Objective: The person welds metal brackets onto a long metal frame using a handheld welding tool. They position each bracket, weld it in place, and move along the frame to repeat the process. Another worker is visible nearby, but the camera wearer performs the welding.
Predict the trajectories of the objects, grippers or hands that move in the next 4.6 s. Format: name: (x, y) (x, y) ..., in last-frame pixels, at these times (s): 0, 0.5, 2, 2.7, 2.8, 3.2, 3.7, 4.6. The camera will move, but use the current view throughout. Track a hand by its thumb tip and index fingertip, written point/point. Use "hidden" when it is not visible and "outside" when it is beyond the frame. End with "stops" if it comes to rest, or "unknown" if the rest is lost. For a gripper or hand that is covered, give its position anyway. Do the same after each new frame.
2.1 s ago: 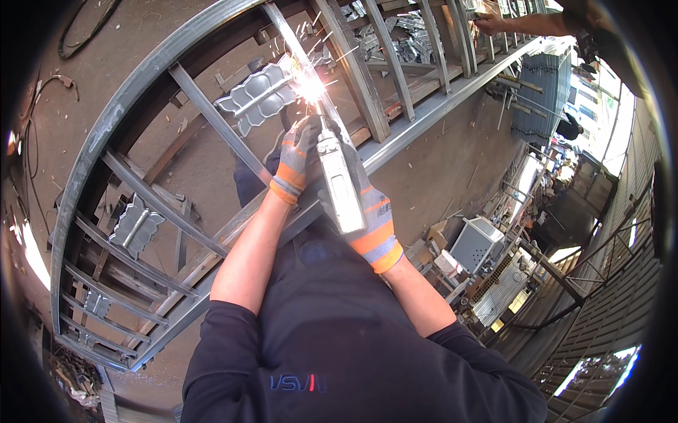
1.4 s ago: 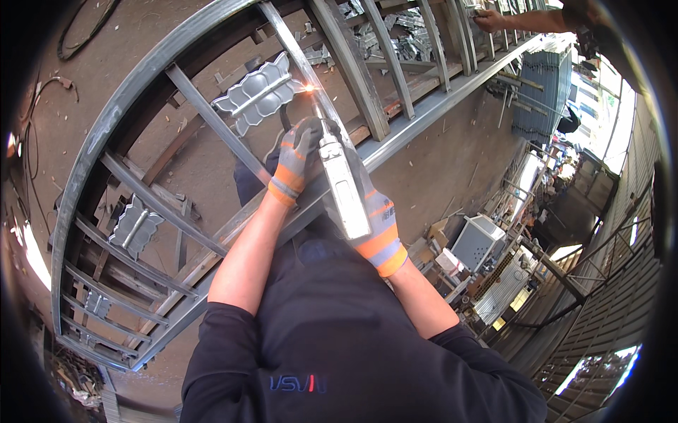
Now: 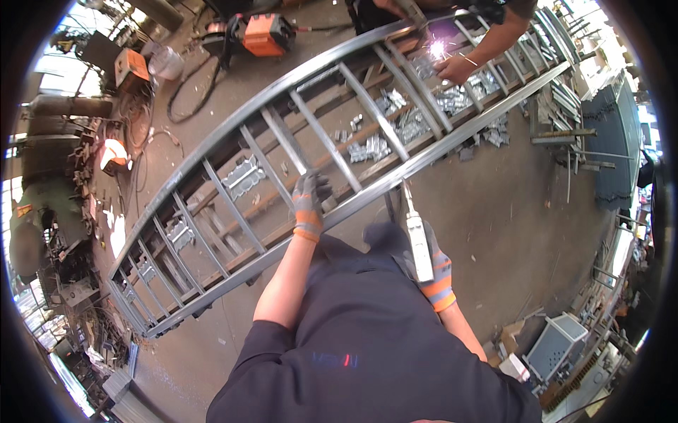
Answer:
handheld welding gun: (418, 243) (469, 239) (408, 159) (406, 143) (401, 148) (385, 141) stops
scalloped silver metal bracket: (317, 81) (319, 81) (350, 121) (359, 123) (350, 122) (345, 120) stops
left hand: (310, 172)/(316, 170) (320, 68)/(337, 76) (373, 125)/(379, 124) (378, 155)/(370, 138) (364, 127)/(375, 128) (355, 125)/(367, 128) stops
right hand: (407, 257)/(424, 226) (456, 255)/(474, 224) (400, 183)/(397, 166) (399, 171)/(405, 163) (395, 179)/(401, 169) (379, 159)/(384, 155) (376, 154)/(380, 147) (381, 158)/(380, 141)

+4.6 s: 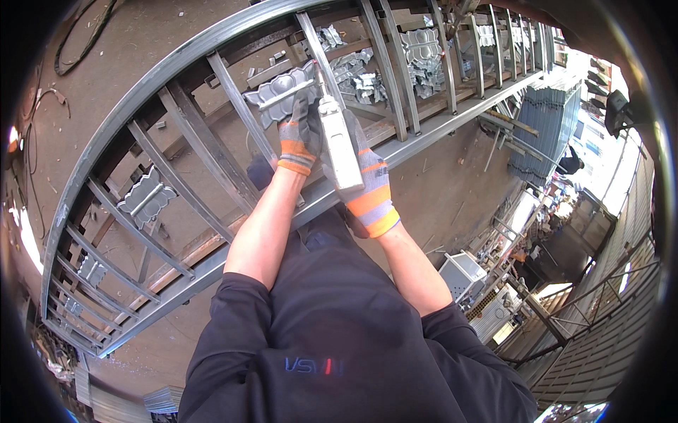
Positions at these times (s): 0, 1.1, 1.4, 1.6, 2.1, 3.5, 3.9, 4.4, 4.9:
handheld welding gun: (338, 143) (337, 144) (337, 143) (337, 145) (350, 187) (346, 177) (347, 177) (346, 177) (349, 188)
left hand: (295, 96)/(308, 97) (306, 100)/(306, 96) (305, 101)/(305, 95) (306, 98)/(304, 93) (302, 97)/(305, 92) (326, 140)/(330, 135) (326, 139)/(329, 135) (324, 136)/(328, 134) (258, 143)/(244, 132)
right hand: (333, 166)/(336, 141) (324, 167)/(334, 156) (326, 166)/(333, 154) (328, 169)/(336, 153) (339, 202)/(355, 164) (338, 195)/(350, 165) (334, 196)/(348, 166) (334, 196)/(345, 173) (339, 210)/(348, 161)

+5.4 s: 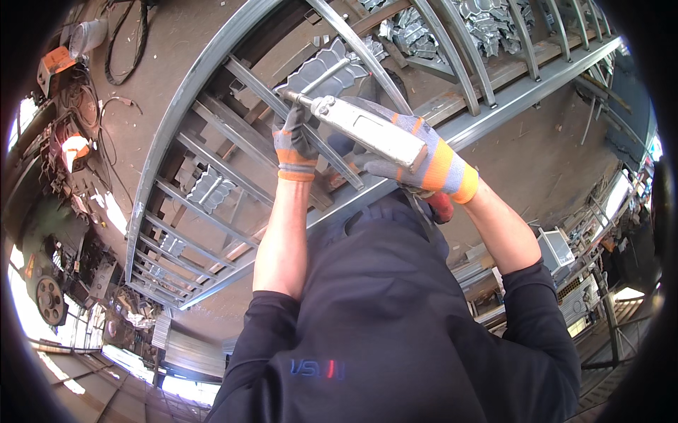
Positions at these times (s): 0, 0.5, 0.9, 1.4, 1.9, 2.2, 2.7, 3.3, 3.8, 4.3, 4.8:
handheld welding gun: (366, 129) (362, 125) (365, 119) (365, 124) (364, 125) (364, 124) (419, 155) (397, 152) stops
left hand: (299, 108)/(297, 96) (311, 119)/(307, 105) (321, 124)/(324, 108) (323, 125)/(320, 107) (339, 133)/(327, 111) (330, 128)/(324, 109) (293, 131)/(274, 117) (298, 104)/(286, 84) (287, 84)/(286, 74) (285, 75)/(287, 72) (284, 75)/(283, 71)
right hand: (365, 167)/(347, 121) (360, 165)/(338, 117) (368, 161)/(350, 119) (366, 164)/(348, 127) (364, 164)/(346, 125) (363, 163)/(342, 119) (416, 192)/(405, 139) (396, 188)/(377, 140) (394, 185)/(372, 147) (396, 186)/(374, 154) (394, 185)/(374, 158)

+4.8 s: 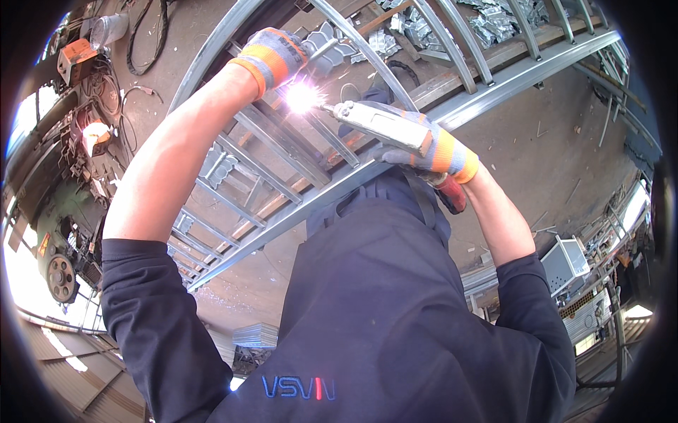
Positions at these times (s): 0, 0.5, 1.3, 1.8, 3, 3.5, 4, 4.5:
handheld welding gun: (380, 125) (378, 122) (432, 174) hidden hidden hidden hidden hidden
left hand: (283, 60)/(284, 57) (282, 63)/(283, 60) (517, 183)/(541, 148) outside (492, 411)/(505, 408) (487, 408)/(506, 403) (493, 415)/(512, 411) (488, 401)/(512, 398)
right hand: (382, 159)/(361, 131) (382, 159)/(358, 120) (419, 192)/(438, 169) unknown

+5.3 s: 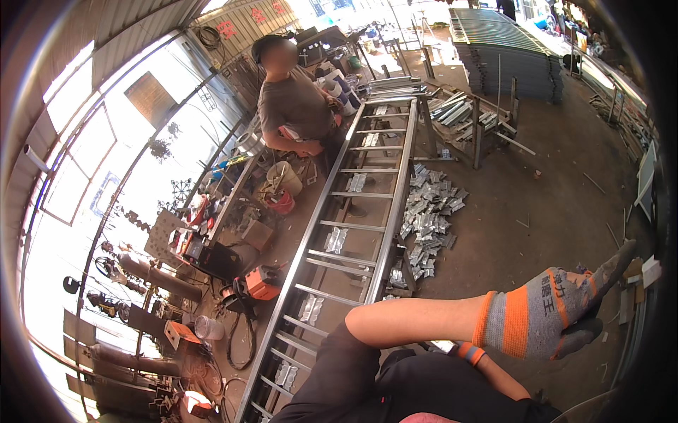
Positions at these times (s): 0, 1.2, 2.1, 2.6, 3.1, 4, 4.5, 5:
handheld welding gun: hidden hidden hidden hidden (379, 370) (350, 395) stops
left hand: (569, 352)/(591, 300) (484, 346)/(506, 314) (492, 350)/(510, 329) (426, 360)/(431, 340) (337, 395)/(333, 385) (346, 407)/(341, 400) stops

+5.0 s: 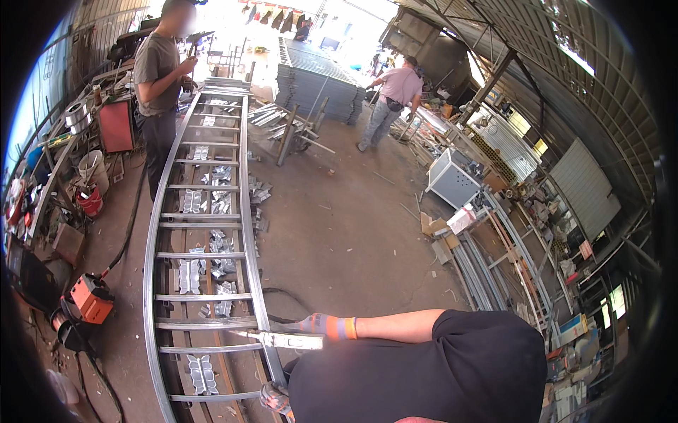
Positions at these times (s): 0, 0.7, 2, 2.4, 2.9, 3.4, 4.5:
handheld welding gun: (289, 341) (290, 341) (290, 339) (290, 338) (290, 340) (297, 340) (271, 355)
left hand: (277, 384)/(265, 380) (276, 384)/(263, 381) (276, 384)/(264, 379) (275, 384)/(263, 379) (274, 384)/(263, 379) (282, 387)/(273, 383) (295, 380)/(281, 380)
right hand: (304, 349)/(302, 338) (307, 347)/(298, 336) (303, 347)/(303, 335) (305, 348)/(301, 336) (305, 346)/(300, 334) (311, 344)/(306, 333) (280, 370)/(257, 361)

